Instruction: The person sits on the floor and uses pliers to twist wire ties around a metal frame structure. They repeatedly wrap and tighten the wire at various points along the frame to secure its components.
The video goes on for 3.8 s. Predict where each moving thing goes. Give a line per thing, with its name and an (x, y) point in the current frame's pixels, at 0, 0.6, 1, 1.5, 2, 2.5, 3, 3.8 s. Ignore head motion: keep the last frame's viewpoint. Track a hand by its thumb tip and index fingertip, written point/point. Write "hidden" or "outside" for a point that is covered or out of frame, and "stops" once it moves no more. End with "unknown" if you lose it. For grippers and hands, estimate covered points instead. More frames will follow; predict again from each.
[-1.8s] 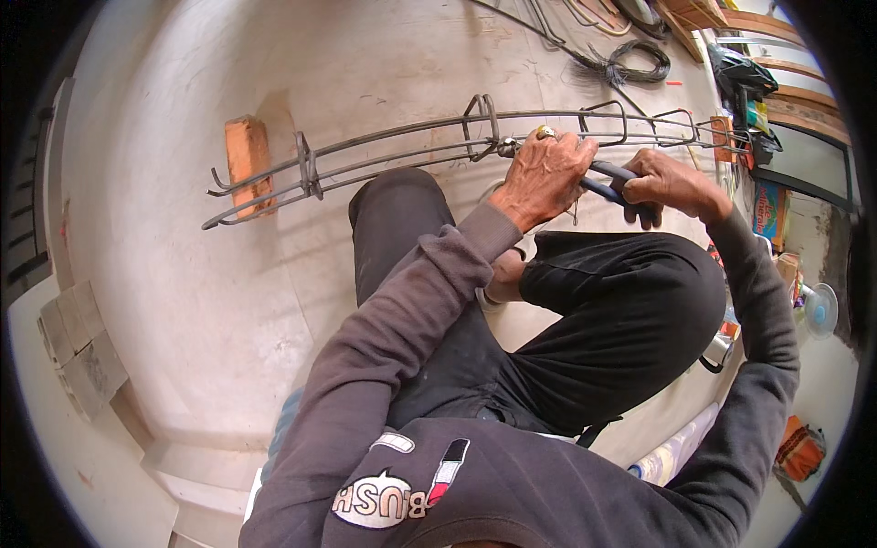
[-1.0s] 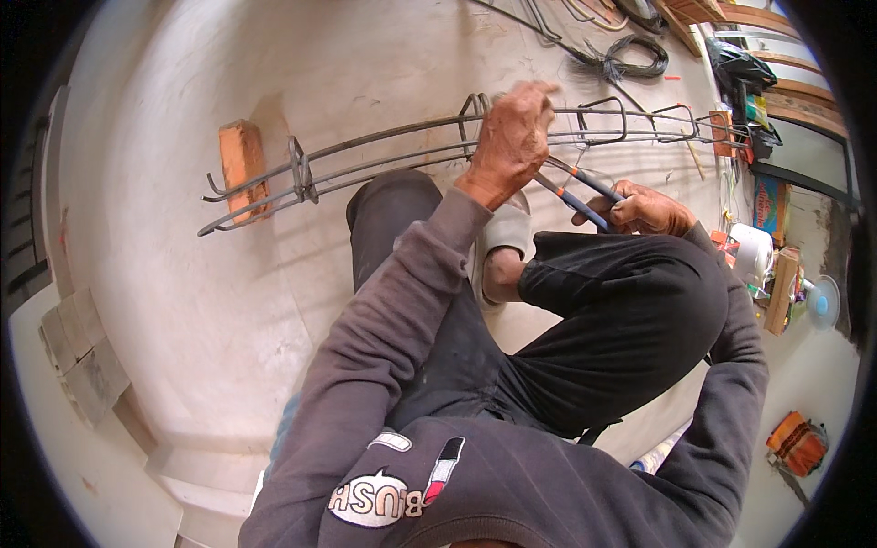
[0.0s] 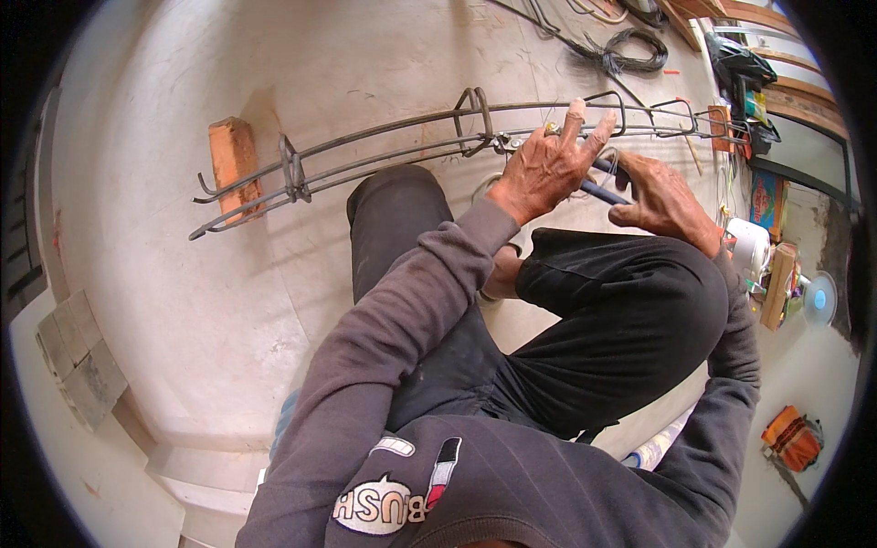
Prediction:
blue-handled pincer pliers: (578, 167) (578, 199) (578, 180) (564, 184) (598, 196) (590, 174) (596, 158) (615, 177)
thin length of tie wire: hidden hidden (600, 196) (574, 185) (552, 152) (565, 133) (569, 178) (508, 93)
left hand: (584, 161)/(610, 113) (554, 195)/(577, 150) (568, 175)/(557, 167) (571, 224)/(549, 238) (534, 149)/(531, 187) (539, 149)/(529, 190) (557, 195)/(555, 199) (537, 147)/(542, 163)
right hand: (617, 214)/(624, 181) (612, 241)/(599, 236) (582, 239)/(573, 230) (579, 220)/(567, 207) (610, 238)/(604, 230) (609, 237)/(611, 242) (593, 234)/(602, 241) (595, 252)/(595, 250)

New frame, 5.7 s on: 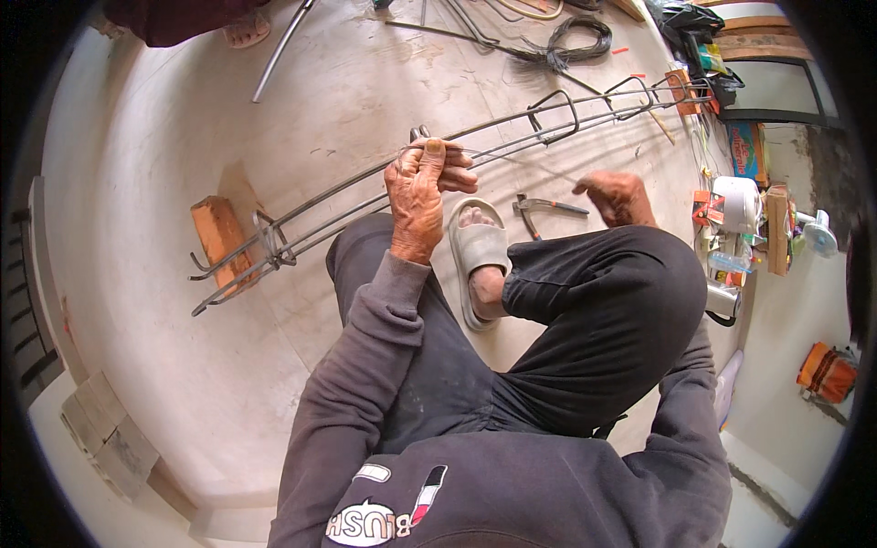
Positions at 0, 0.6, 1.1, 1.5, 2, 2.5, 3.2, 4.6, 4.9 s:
long rebar frame with stirrups: (422, 155) (422, 155) (422, 155) (422, 155) (422, 155) (422, 155) (421, 160) (474, 144) (468, 143)
thin length of tie wire: (521, 163) (506, 153) (507, 133) (511, 143) (507, 182) (515, 178) hidden (612, 240) (609, 206)
left hand: (433, 138)/(458, 148) (476, 148)/(489, 150) (475, 152)/(458, 138) (471, 146)/(466, 139) (453, 146)/(460, 149) (508, 174)/(502, 159) (474, 161)/(478, 156) (513, 146)/(496, 145) (507, 138)/(489, 142)
right hand: (588, 188)/(578, 185) (540, 186)/(516, 182) (559, 176)/(535, 166) (559, 185)/(535, 175) (562, 217)/(543, 209) (537, 198)/(517, 198) (616, 335)/(617, 341) (616, 249)/(609, 248) (612, 219)/(604, 219)

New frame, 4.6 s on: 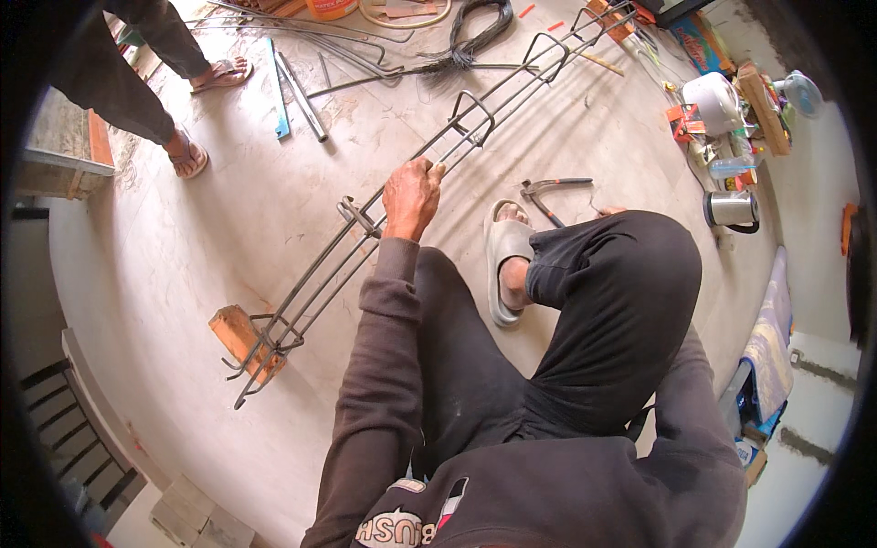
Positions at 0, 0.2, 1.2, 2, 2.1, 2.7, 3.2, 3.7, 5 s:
long rebar frame with stirrups: (404, 185) (400, 185) (443, 148) (442, 146) (449, 141) (427, 167) (426, 166) (429, 163) (432, 162)
thin length of tie wire: (593, 203) (573, 172) (617, 205) (618, 206) (620, 205) (603, 190) (601, 136) (526, 170) (487, 142)
left hand: (440, 169)/(428, 173) (432, 164)/(421, 173) (481, 117)/(478, 134) (470, 122)/(464, 140) (481, 122)/(469, 137) (494, 127)/(475, 137) (491, 124)/(475, 131) (482, 127)/(466, 137) (482, 128)/(460, 136)
right hand: (599, 210)/(593, 211) (582, 184)/(575, 186) (606, 188)/(606, 190) (603, 188)/(601, 189) (606, 187)/(604, 188) (610, 200)/(612, 204) (614, 139)/(616, 140) (538, 167)/(536, 165) (487, 146)/(488, 150)

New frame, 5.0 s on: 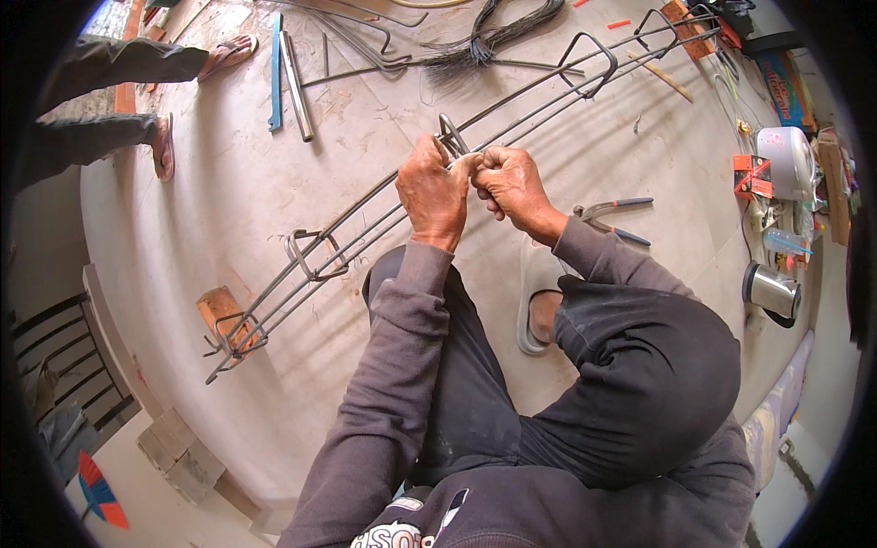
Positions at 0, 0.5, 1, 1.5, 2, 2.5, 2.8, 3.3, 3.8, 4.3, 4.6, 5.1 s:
thin length of tie wire: (480, 171) (484, 192) (480, 178) (480, 178) (475, 178) (476, 170) (476, 161) (474, 153) (469, 155) (471, 155) (473, 154) (471, 146)
left hand: (475, 154)/(443, 163) (480, 156)/(432, 140) (476, 159)/(414, 131) (478, 160)/(414, 126) (474, 160)/(414, 129) (473, 159)/(427, 135) (477, 159)/(431, 135) (458, 157)/(433, 140) (446, 152)/(442, 157) (456, 148)/(461, 163) (458, 141)/(459, 155) (468, 135)/(455, 156)
right hand: (478, 176)/(479, 182) (485, 196)/(473, 183) (476, 184)/(476, 180) (485, 191)/(480, 186) (485, 183)/(485, 183) (488, 177)/(491, 176) (488, 170)/(488, 161) (486, 155)/(477, 146) (487, 154)/(475, 148) (488, 156)/(473, 147) (487, 162)/(469, 142) (484, 165)/(478, 151)

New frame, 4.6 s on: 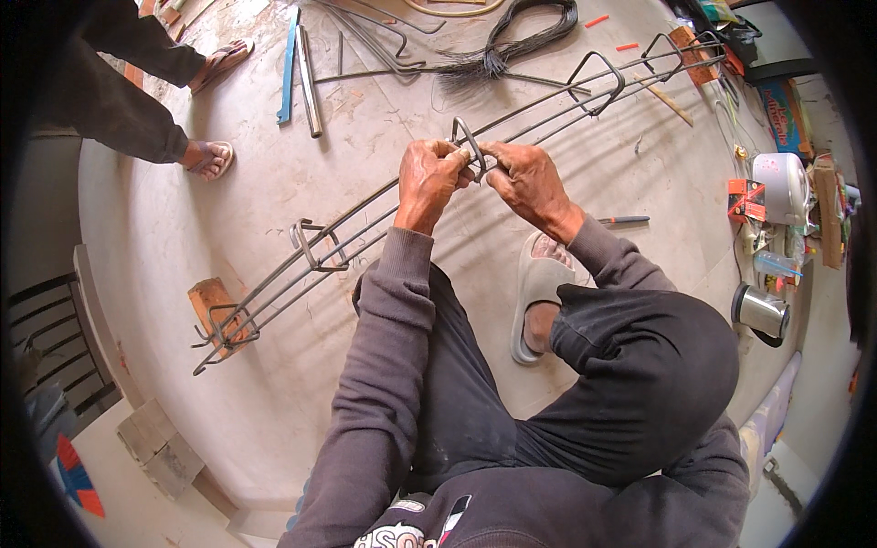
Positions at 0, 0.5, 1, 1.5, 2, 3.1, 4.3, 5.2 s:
thin length of tie wire: (481, 162) (480, 154) (585, 173) (557, 122) (608, 145) (546, 82) (486, 165) (485, 167)
left hand: (468, 149)/(467, 162) (478, 143)/(463, 163) (478, 150)/(463, 166) (493, 164)/(465, 171) (489, 168)/(461, 171) (485, 169)/(462, 176) (479, 162)/(462, 174) (480, 174)/(471, 169)
right hand: (495, 170)/(479, 150) (491, 173)/(487, 159) (498, 160)/(504, 159) (496, 128)/(494, 129) (482, 140)/(489, 142) (484, 145)/(475, 135) (503, 180)/(492, 164) (501, 172)/(504, 170)

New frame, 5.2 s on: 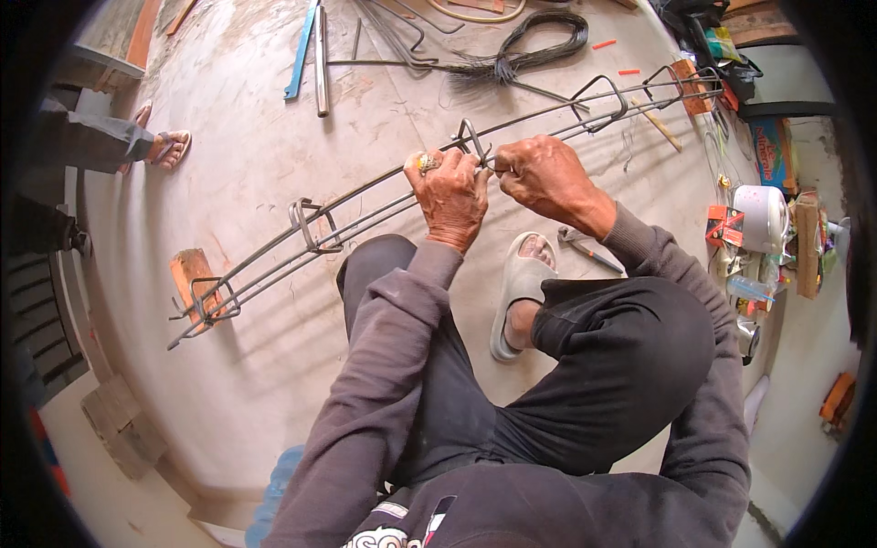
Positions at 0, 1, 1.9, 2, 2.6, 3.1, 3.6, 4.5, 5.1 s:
blue-handled pincer pliers: (586, 248) (586, 248) (594, 247) (594, 246) (593, 252) (642, 173) (577, 138) (538, 128) (537, 130)
thin length of tie wire: (493, 164) (504, 153) (533, 125) (534, 124) (511, 111) (509, 121) (508, 114) (515, 114) (518, 117)
left hand: (487, 170)/(479, 165) (493, 166)/(481, 164) (502, 153)/(492, 150) (500, 153)/(490, 150) (499, 155)/(488, 151) (491, 161)/(481, 154) (492, 161)/(481, 144) (507, 165)/(489, 138) (503, 164)/(487, 139)
right hand: (509, 170)/(511, 170) (522, 163)/(531, 161) (591, 242)/(584, 213) (592, 246)/(587, 216) (599, 265)/(599, 243) (640, 188)/(608, 174) (612, 154)/(597, 122) (573, 130)/(544, 85) (566, 115)/(557, 91)

